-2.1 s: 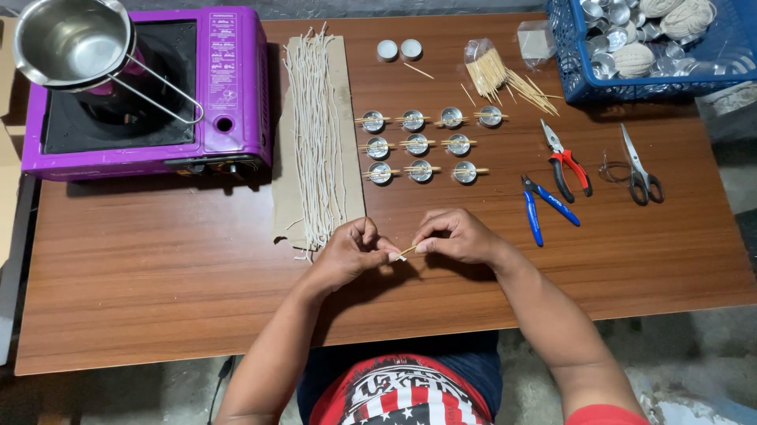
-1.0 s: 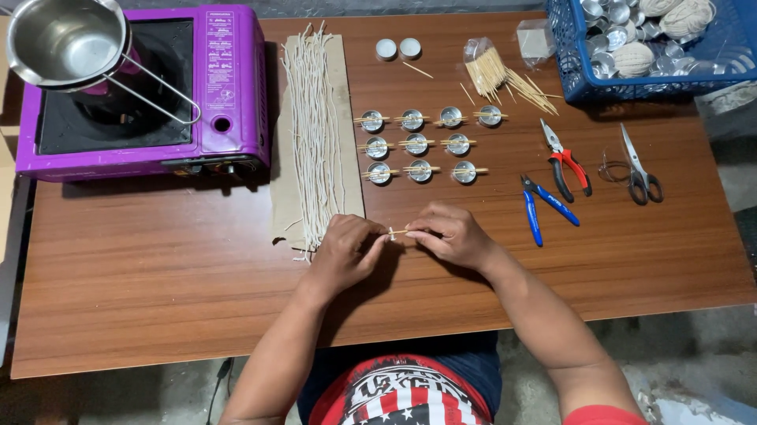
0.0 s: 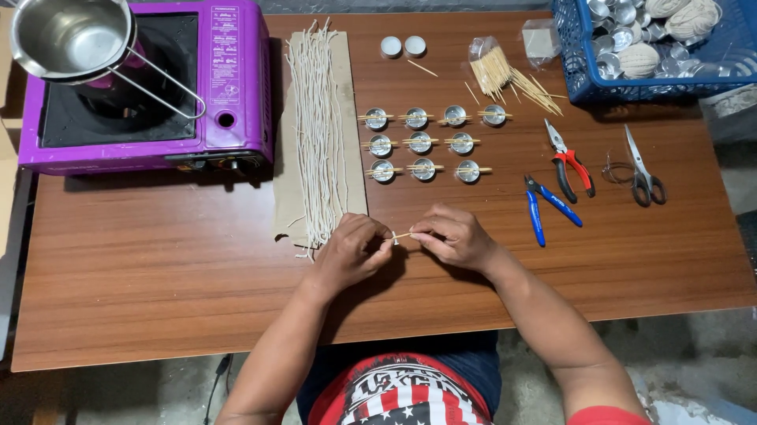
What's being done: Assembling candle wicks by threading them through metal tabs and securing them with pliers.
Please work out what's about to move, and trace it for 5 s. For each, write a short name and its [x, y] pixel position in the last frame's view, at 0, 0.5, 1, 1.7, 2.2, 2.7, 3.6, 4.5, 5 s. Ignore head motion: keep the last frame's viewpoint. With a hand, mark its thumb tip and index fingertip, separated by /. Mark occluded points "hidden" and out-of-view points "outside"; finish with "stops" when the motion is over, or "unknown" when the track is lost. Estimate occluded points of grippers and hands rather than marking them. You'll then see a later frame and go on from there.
left hand: [392, 241]/[387, 240] [394, 241]/[389, 240] [397, 241]/[392, 238] [388, 234]/[386, 231] [391, 238]/[389, 234] [393, 240]/[389, 234] [387, 233]/[387, 226] [381, 226]/[388, 214] [388, 231]/[393, 222]

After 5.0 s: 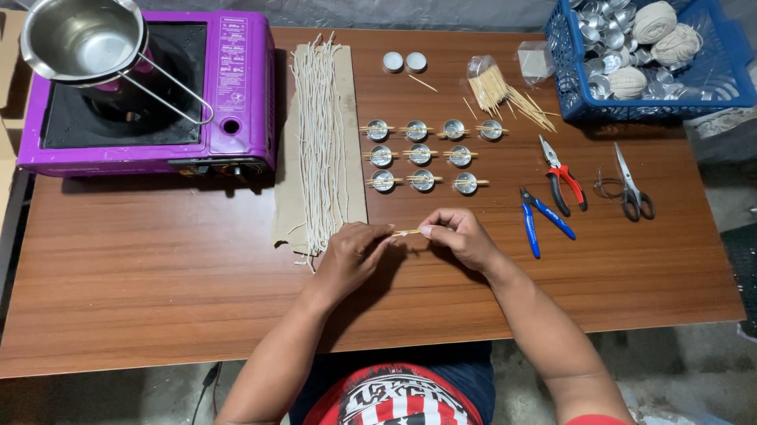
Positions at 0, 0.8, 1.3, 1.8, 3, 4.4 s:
right hand: [422, 232]/[418, 232] [416, 237]/[415, 230] [415, 235]/[415, 228] [415, 234]/[414, 226] [410, 245]/[404, 236] [405, 244]/[403, 230]

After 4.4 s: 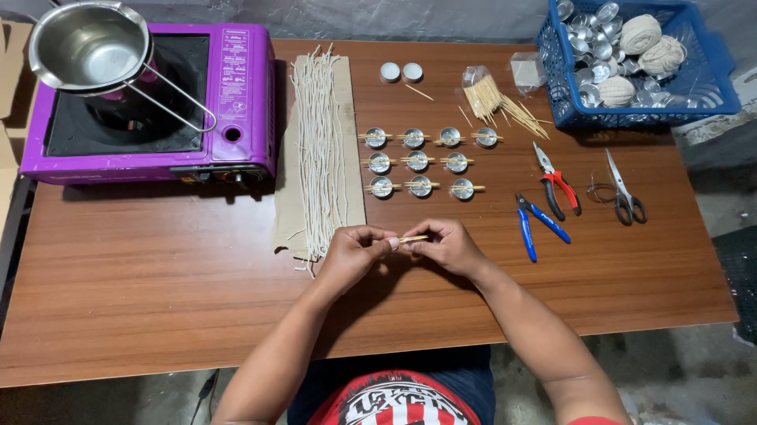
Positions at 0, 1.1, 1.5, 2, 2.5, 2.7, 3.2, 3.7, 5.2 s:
toothpick holder with short wick: [409, 240] [404, 236] [403, 234] [402, 231] [394, 227] [396, 224] [400, 234] [398, 229] [388, 219]
left hand: [398, 245]/[398, 236] [391, 242]/[394, 232] [391, 244]/[394, 234] [387, 238]/[390, 230] [379, 228]/[381, 218] [380, 229]/[382, 218] [387, 237]/[390, 226] [375, 237]/[384, 228] [384, 237]/[374, 210]
right hand: [404, 249]/[402, 235] [418, 239]/[416, 235] [418, 235]/[415, 233] [427, 232]/[443, 242] [417, 234]/[418, 242] [412, 240]/[415, 223] [413, 235]/[413, 230] [424, 224]/[423, 217] [596, 82]/[598, 76]

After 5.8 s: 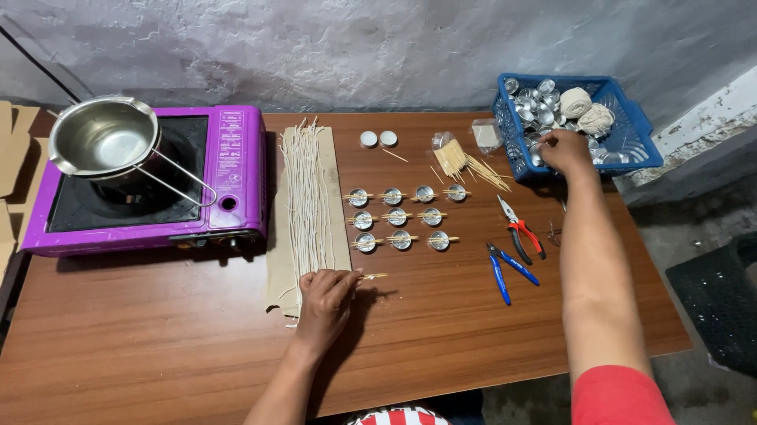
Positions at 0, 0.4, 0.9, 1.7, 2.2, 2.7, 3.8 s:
toothpick holder with short wick: [373, 276] [371, 276] [372, 277] [370, 277] [371, 278] [374, 281] [389, 289]
left hand: [362, 290]/[358, 270] [353, 282]/[359, 275] [353, 284]/[360, 276] [353, 286]/[356, 277] [354, 286]/[358, 279] [358, 289]/[362, 281] [367, 304]/[374, 291]
right hand: [539, 147]/[538, 144] [536, 144]/[539, 141] [548, 139]/[558, 127] [463, 229]/[464, 219] [460, 231]/[469, 213] [460, 229]/[467, 213] [396, 291]/[396, 281]

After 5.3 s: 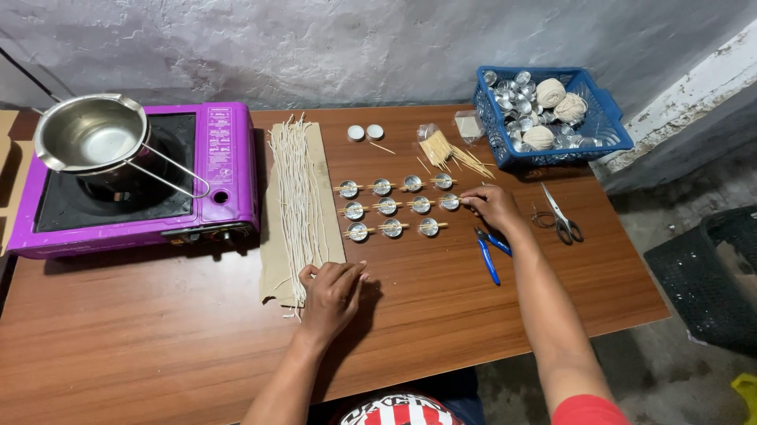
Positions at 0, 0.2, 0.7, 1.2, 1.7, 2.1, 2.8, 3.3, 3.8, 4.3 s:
left hand: [363, 276]/[364, 269] [363, 277]/[365, 269] [362, 277]/[364, 269] [358, 274]/[359, 267] [301, 253]/[303, 246] [266, 277]/[279, 262] [287, 321]/[288, 320] [287, 314]/[282, 317] [282, 308]/[270, 308] [283, 304]/[281, 302]
right hand: [466, 200]/[462, 194] [465, 201]/[461, 195] [467, 210]/[459, 193] [455, 213]/[455, 190] [470, 208]/[468, 193] [500, 221]/[498, 215] [509, 230]/[508, 223] stops

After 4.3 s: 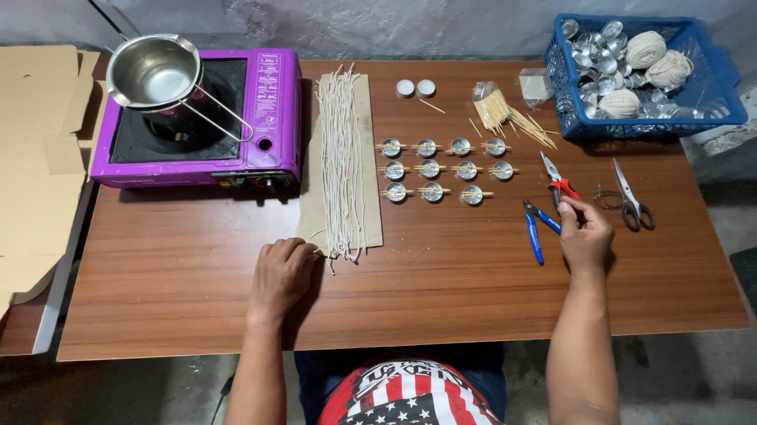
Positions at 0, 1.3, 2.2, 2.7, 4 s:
long white wick string: hidden [322, 180] [267, 264] [282, 256] [293, 246]
left hand: [316, 254]/[314, 251] [311, 257]/[316, 259] [148, 286]/[140, 287] [181, 263]/[164, 260] [382, 264]/[379, 262]
right hand: [562, 208]/[563, 199] [563, 211]/[564, 201] [557, 209]/[555, 203] [563, 209]/[562, 199] [646, 216]/[650, 209]

